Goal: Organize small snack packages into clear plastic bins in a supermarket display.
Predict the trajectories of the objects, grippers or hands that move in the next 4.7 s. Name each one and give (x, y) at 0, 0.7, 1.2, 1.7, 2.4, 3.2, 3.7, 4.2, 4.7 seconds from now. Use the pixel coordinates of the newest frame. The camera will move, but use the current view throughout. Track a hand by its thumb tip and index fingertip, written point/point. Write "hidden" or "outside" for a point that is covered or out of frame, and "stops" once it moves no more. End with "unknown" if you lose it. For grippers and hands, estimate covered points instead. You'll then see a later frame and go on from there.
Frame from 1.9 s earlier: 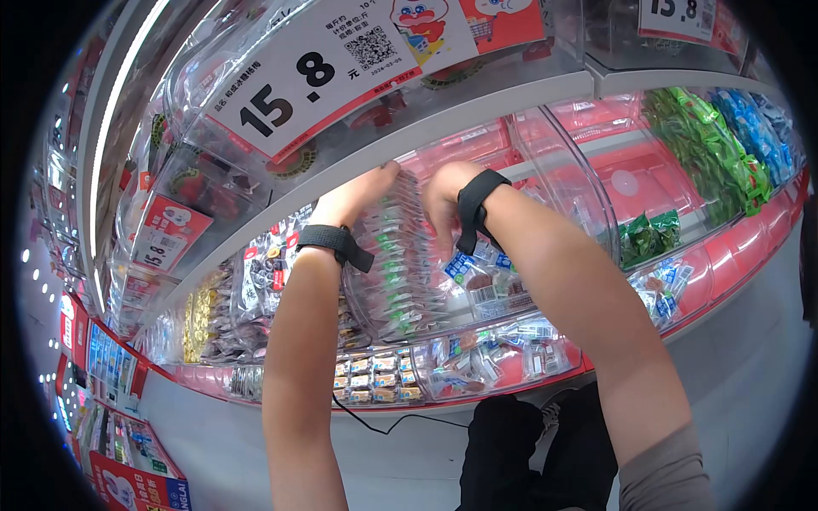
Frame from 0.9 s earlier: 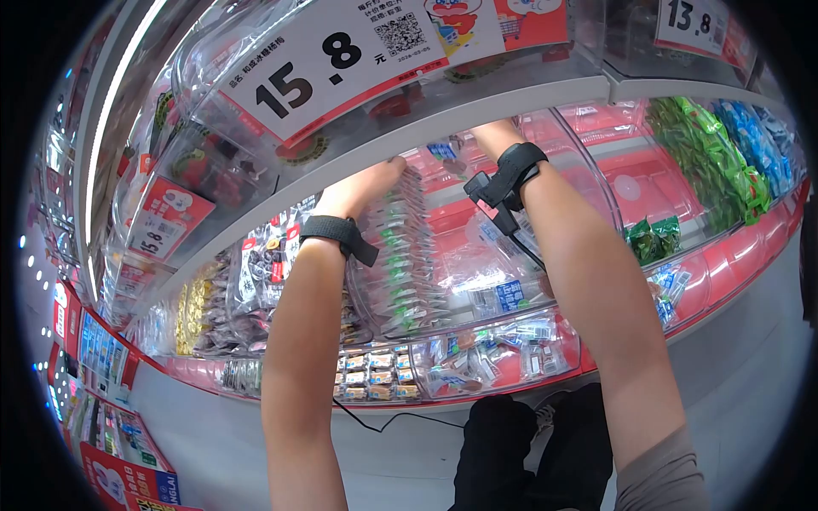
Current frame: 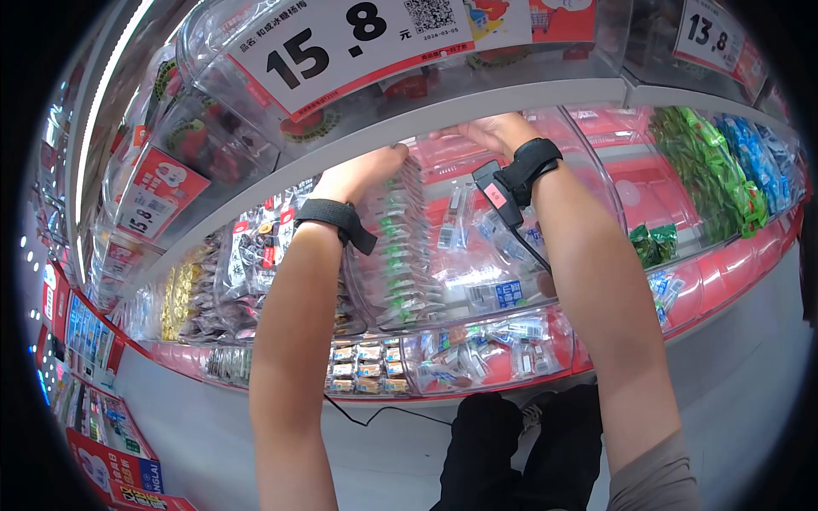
clear snack packet with blue label: (445, 133) (427, 141) (416, 150) hidden hidden hidden hidden hidden hidden
clear snack packet with blue label: (452, 220) (452, 220) (452, 220) (452, 220) (456, 232) (430, 146) (437, 140) (443, 134) (449, 129)
left hand: (401, 144)/(382, 138) (400, 141)/(396, 133) (402, 145)/(392, 132) (398, 147)/(394, 134) (398, 149)/(395, 139) (397, 144)/(394, 132) (417, 135)/(404, 128) (400, 124)/(391, 121) (390, 132)/(385, 125)
right hand: (432, 109)/(433, 111) (437, 133)/(432, 125) (424, 153)/(423, 145) (432, 175)/(410, 146) (458, 219)/(461, 194) (435, 102)/(436, 97) (460, 78)/(464, 81) (479, 70)/(473, 71) (456, 90)/(460, 89)

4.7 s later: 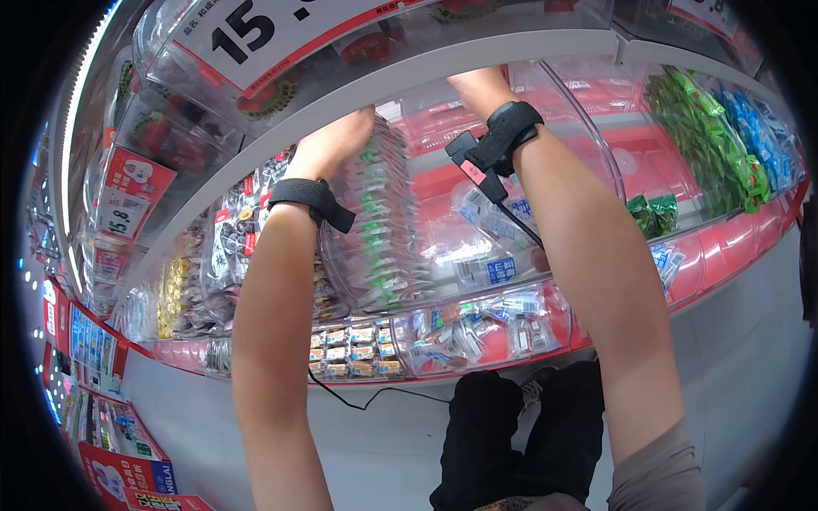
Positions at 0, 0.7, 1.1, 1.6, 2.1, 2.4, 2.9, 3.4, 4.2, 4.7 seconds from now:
clear snack packet with blue label: (428, 97) (393, 110) (390, 113) (386, 118) hidden hidden hidden hidden hidden hidden
clear snack packet with blue label: (483, 215) (483, 215) (483, 215) (483, 215) (483, 215) (457, 223) (420, 102) (413, 103) (404, 106) (389, 105)
left hand: (367, 104)/(363, 98) (367, 101)/(360, 94) (365, 102)/(363, 87) (360, 108)/(365, 92) (363, 107)/(363, 92) (366, 109)/(365, 95) (366, 111)/(366, 92) (375, 102)/(365, 93) (361, 96)/(355, 90) (346, 113)/(359, 99)
right hand: (436, 58)/(441, 57) (390, 103)/(383, 84) (384, 107)/(380, 87) (400, 122)/(374, 106) (467, 204)/(480, 181) (450, 192)/(451, 184) (412, 71)/(417, 82) (425, 61)/(432, 56) (400, 95)/(407, 84) (387, 74)/(393, 65)

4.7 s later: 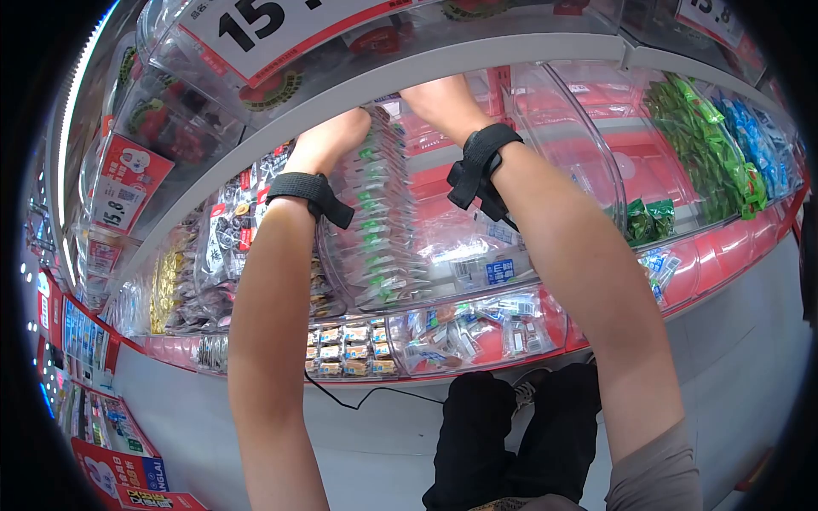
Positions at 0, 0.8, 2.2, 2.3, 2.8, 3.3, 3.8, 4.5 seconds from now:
left hand: (346, 109)/(360, 95) (351, 87)/(347, 86) (351, 86)/(354, 81) (351, 87)/(351, 80) (353, 93)/(356, 91) (375, 103)/(364, 98) (374, 98)/(367, 94) (373, 92)/(363, 89)
right hand: (390, 71)/(396, 62) (395, 113)/(383, 93) (399, 125)/(379, 103) (400, 124)/(380, 100) (402, 136)/(384, 118) (401, 163)/(401, 147) (411, 190)/(405, 173) (404, 173)/(396, 160)

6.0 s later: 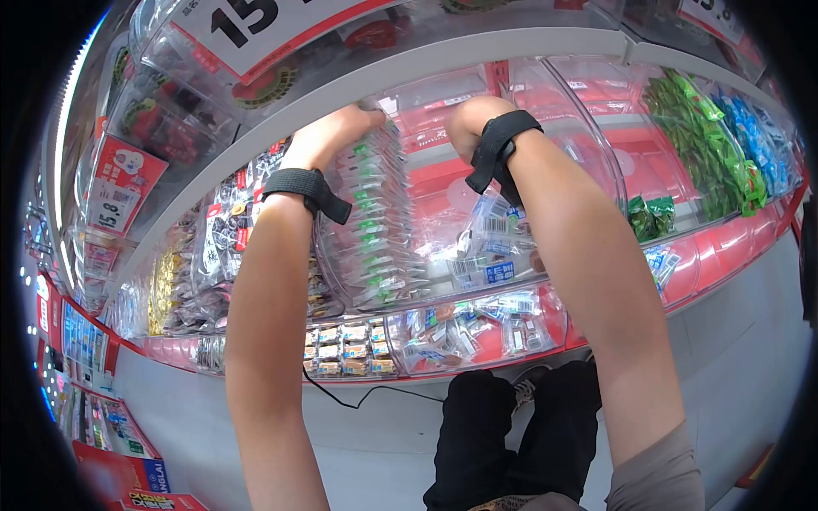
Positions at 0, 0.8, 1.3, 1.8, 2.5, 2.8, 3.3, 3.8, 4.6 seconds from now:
clear snack packet with blue and green label: (491, 215) (410, 95) (403, 107) (397, 118) (393, 115) (411, 92) (399, 97) (377, 107) (377, 101)
left hand: (384, 118)/(361, 90) (398, 114)/(370, 83) (380, 86)/(360, 75) (356, 90)/(345, 82) (344, 107)/(354, 92) stops
right hand: (482, 152)/(475, 151) (426, 48)/(429, 48) (432, 36)/(433, 30) (398, 108)/(396, 93) (396, 147)/(392, 119) (398, 68)/(408, 65) (392, 69)/(389, 67) (375, 99)/(365, 90) (380, 98)/(363, 86)

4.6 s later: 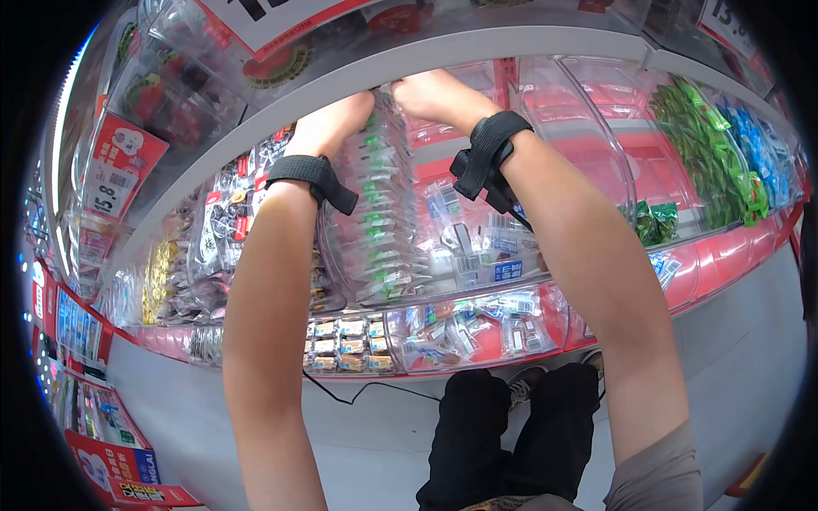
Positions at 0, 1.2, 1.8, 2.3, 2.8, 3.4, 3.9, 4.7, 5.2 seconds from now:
clear snack packet with blue label: hidden hidden hidden hidden hidden (450, 223) (466, 219) (448, 273) (481, 226)
left hand: (354, 94)/(362, 86) (360, 81)/(362, 75) (351, 89)/(360, 75) (373, 91)/(374, 84) (377, 81)/(365, 84) (375, 82)/(367, 78) (379, 98)/(369, 88) (352, 253)/(344, 160) (453, 272)/(459, 238)
right hand: (391, 89)/(374, 76) (393, 99)/(378, 84) (397, 114)/(383, 107) (410, 148)/(407, 145) (408, 125)/(392, 115) (448, 200)/(449, 186) (486, 186)/(489, 178) (542, 322)/(522, 288) (509, 241)/(520, 209)

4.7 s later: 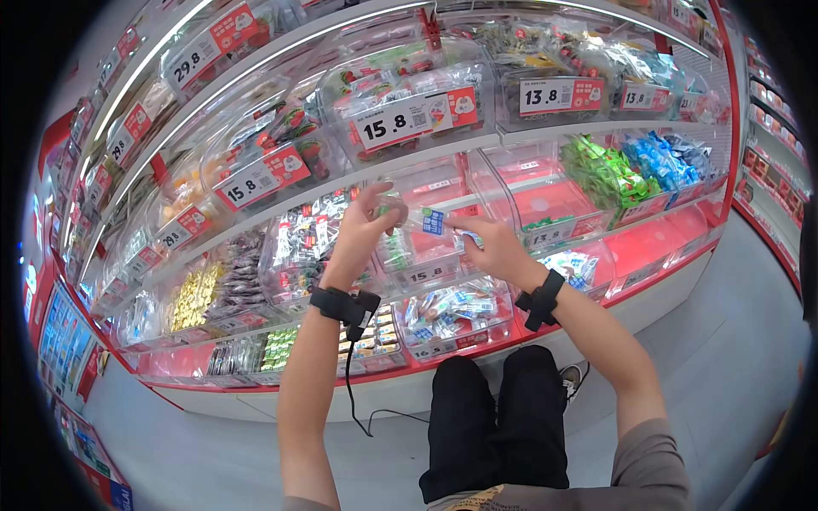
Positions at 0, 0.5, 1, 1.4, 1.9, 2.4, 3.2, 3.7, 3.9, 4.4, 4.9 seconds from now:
clear snack packet with blue label: (426, 220) (446, 241) (458, 216) (437, 221) (433, 201) (436, 197) (425, 218) (412, 214) (414, 206) (422, 222) (420, 235)
left hand: (396, 212)/(393, 189) (430, 240)/(431, 226) (428, 255)/(426, 256) (431, 255)/(427, 255) (421, 258)/(421, 252) (413, 214)/(400, 197) (410, 203)/(410, 205) (398, 214)/(398, 191) (396, 210)/(397, 176) (410, 225)/(423, 202) (424, 244)/(428, 226)
right hand: (462, 238)/(449, 221) (461, 246)/(467, 232) (474, 200)/(473, 198) (443, 200)/(442, 205) (451, 206)/(460, 205) (451, 206)/(462, 212) (433, 226)/(428, 217) (430, 265)/(427, 255) (433, 263)/(425, 253) (432, 237)/(432, 237) (434, 230)/(433, 232)

